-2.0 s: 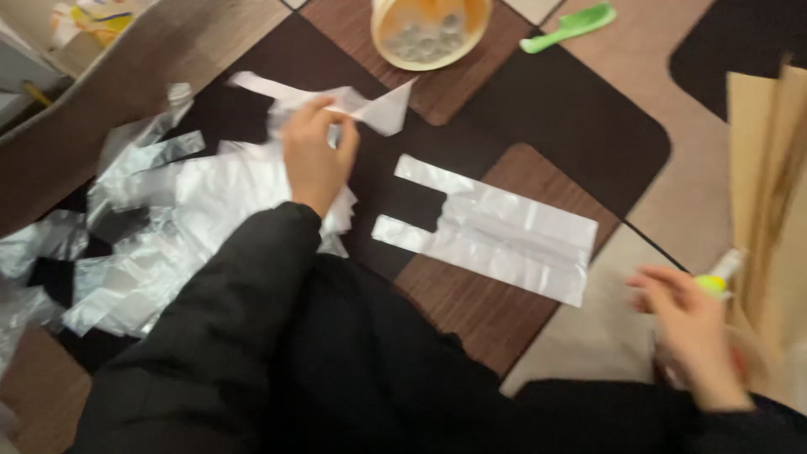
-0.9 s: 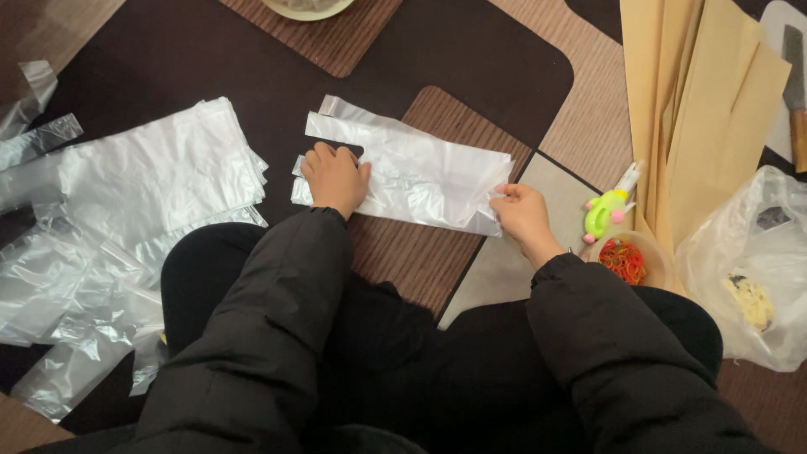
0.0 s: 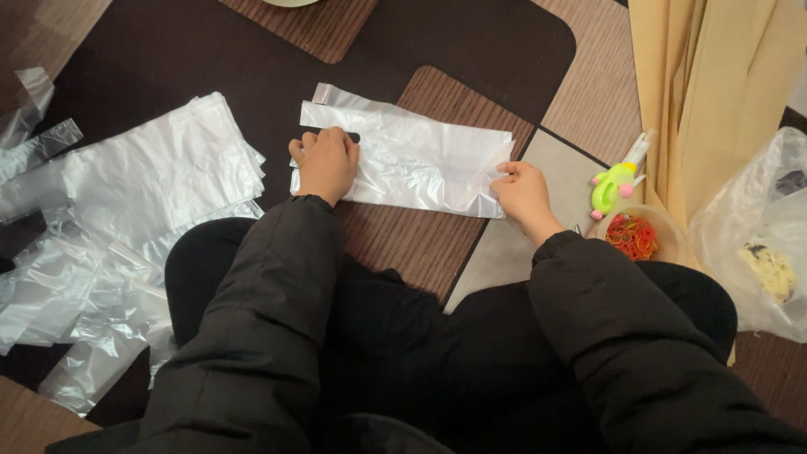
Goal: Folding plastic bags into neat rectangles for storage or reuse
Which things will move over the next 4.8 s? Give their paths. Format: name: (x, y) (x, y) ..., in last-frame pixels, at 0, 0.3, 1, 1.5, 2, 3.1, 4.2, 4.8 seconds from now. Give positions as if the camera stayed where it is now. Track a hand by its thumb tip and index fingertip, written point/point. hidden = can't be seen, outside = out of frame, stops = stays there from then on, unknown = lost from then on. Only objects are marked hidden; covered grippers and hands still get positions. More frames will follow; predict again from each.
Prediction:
translucent white plastic bag: (411, 161) (414, 163) (419, 164) (420, 163) (421, 163) (420, 161) (430, 167) (430, 167)
left hand: (354, 148)/(345, 150) (355, 159)/(344, 162) (358, 159)/(344, 162) (350, 182)/(338, 177) (339, 179)/(338, 172) (350, 166)/(350, 136) (192, 192)/(181, 198) (163, 159)/(167, 166)
right hand: (496, 188)/(500, 171) (499, 187)/(502, 170) (500, 186)/(503, 172) (507, 187)/(509, 172) (509, 184)/(512, 172) (509, 183)/(515, 171) (515, 158)/(517, 150) (498, 156)/(497, 144)

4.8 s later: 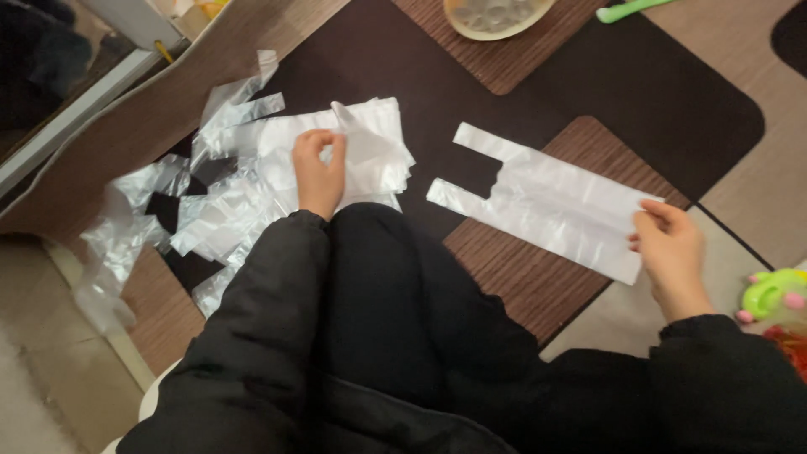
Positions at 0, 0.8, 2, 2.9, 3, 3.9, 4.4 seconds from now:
translucent white plastic bag: (357, 145) (560, 229) (556, 175) (560, 209) (559, 209) (547, 209) (551, 211)
left hand: (341, 137)/(340, 144) (512, 218)/(512, 214) (469, 156)/(480, 114) (480, 157)/(489, 154) (477, 151)/(479, 149) (469, 202)/(471, 189) (479, 207)/(476, 197)
right hand: (639, 217)/(640, 205) (610, 220)/(613, 214) (643, 194)/(650, 188) (650, 220)/(654, 217) (654, 220)/(656, 219) (646, 225)/(656, 220) (653, 240)/(665, 232)

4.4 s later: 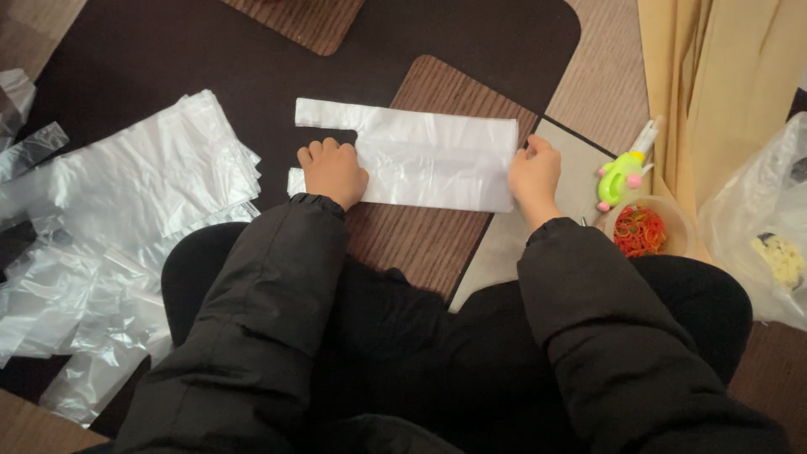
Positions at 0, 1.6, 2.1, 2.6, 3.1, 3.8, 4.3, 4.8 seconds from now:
translucent white plastic bag: hidden hidden hidden (51, 281) (334, 128) (354, 166) (373, 147) (360, 173)
left hand: (354, 175)/(348, 165) (458, 240)/(461, 234) (115, 217)/(118, 212) (27, 276)/(27, 292) (324, 124)/(307, 99) (325, 113)/(329, 122) (334, 121)/(336, 128) (304, 112)/(325, 134)
right hand: (522, 154)/(529, 142) (486, 137)/(470, 111) unknown

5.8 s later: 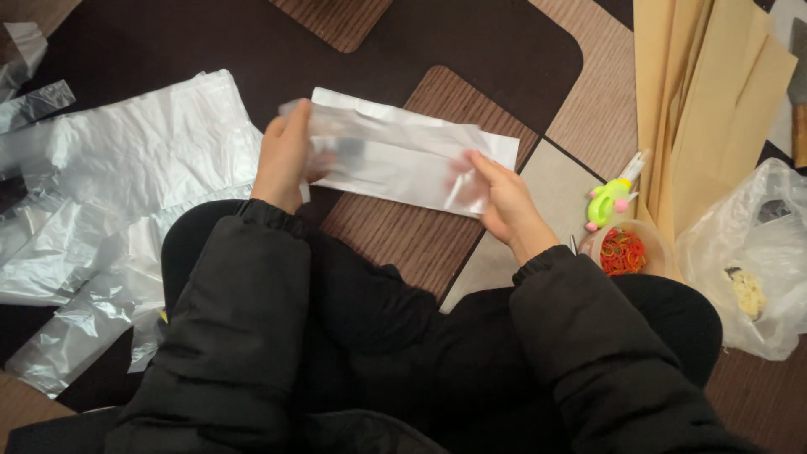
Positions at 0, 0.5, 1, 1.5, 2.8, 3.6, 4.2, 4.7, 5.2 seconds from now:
translucent white plastic bag: (391, 154) (414, 163) (419, 162) (428, 162) (419, 154) (429, 167) (436, 161) stops
translucent white plastic bag: hidden hidden hidden hidden hidden hidden (94, 259) (45, 184) (436, 154)
left hand: (307, 102)/(311, 120) (313, 103)/(284, 96) (368, 175)/(365, 151) (360, 169)/(367, 135) (469, 197)/(473, 178) (344, 156)/(326, 145) (111, 244)/(93, 242) (46, 125)/(56, 133) (391, 118)/(429, 87)
right hand: (474, 153)/(464, 155) (494, 172)/(507, 172) (505, 174)/(525, 169) (506, 189)/(513, 174) (495, 188)/(508, 174) (525, 174)/(526, 165) (533, 155)/(529, 145) (502, 192)/(495, 182) (420, 254)/(465, 174)

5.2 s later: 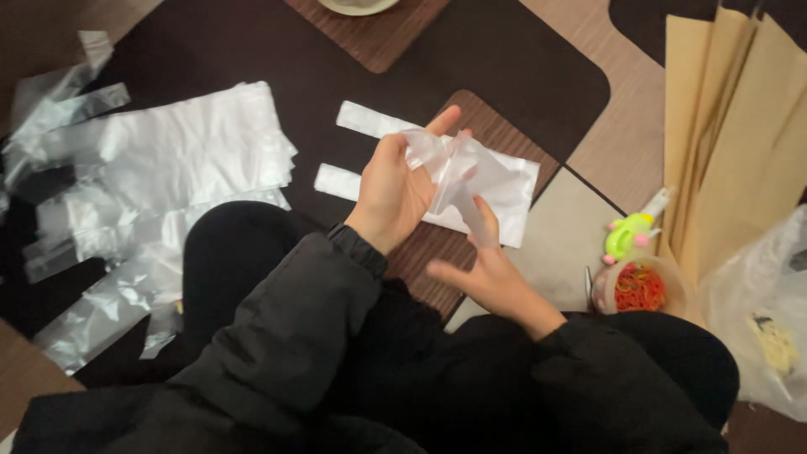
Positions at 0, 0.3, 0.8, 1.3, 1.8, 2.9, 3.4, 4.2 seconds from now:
translucent white plastic bag: (451, 174) (447, 177) (480, 207) (497, 247) (463, 184) (453, 180) stops
left hand: (411, 137)/(450, 111) (396, 142)/(434, 118) (407, 150)/(416, 147) (486, 265)/(470, 253) (437, 165)/(453, 163) (385, 177)/(414, 122) (366, 193)/(377, 128) (385, 186)/(392, 161)
right hand: (429, 269)/(479, 195) (463, 222)/(467, 210) (565, 174)/(540, 189) (529, 197)/(525, 207) (512, 234)/(515, 198) (529, 209)/(526, 178) (536, 217)/(532, 177) (535, 221)/(541, 179)

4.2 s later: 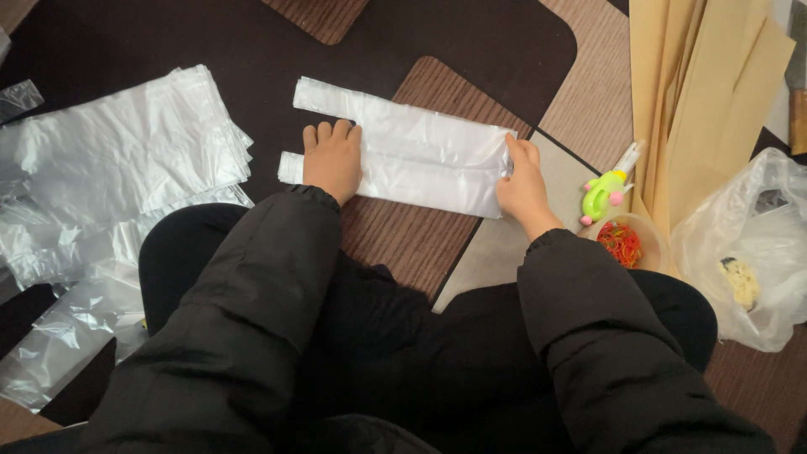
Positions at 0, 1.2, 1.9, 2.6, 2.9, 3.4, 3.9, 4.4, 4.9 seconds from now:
translucent white plastic bag: hidden hidden hidden (125, 291) (129, 290) (96, 202) (406, 199) (410, 171) (418, 164)
left hand: (349, 162)/(353, 135) (333, 110)/(363, 74) (326, 107)/(351, 59) (130, 284)/(87, 268) (119, 266)/(112, 272) (60, 178)/(33, 187) (394, 138)/(404, 135) (333, 123)/(347, 144) (362, 143)/(357, 149)
right hand: (506, 183)/(509, 139) (499, 178)/(514, 142) (503, 170)/(527, 137) (508, 151)/(519, 121) (512, 190)/(506, 156) (473, 199)/(468, 176) (422, 241)/(442, 151) (480, 181)/(479, 171) (505, 180)/(522, 163)

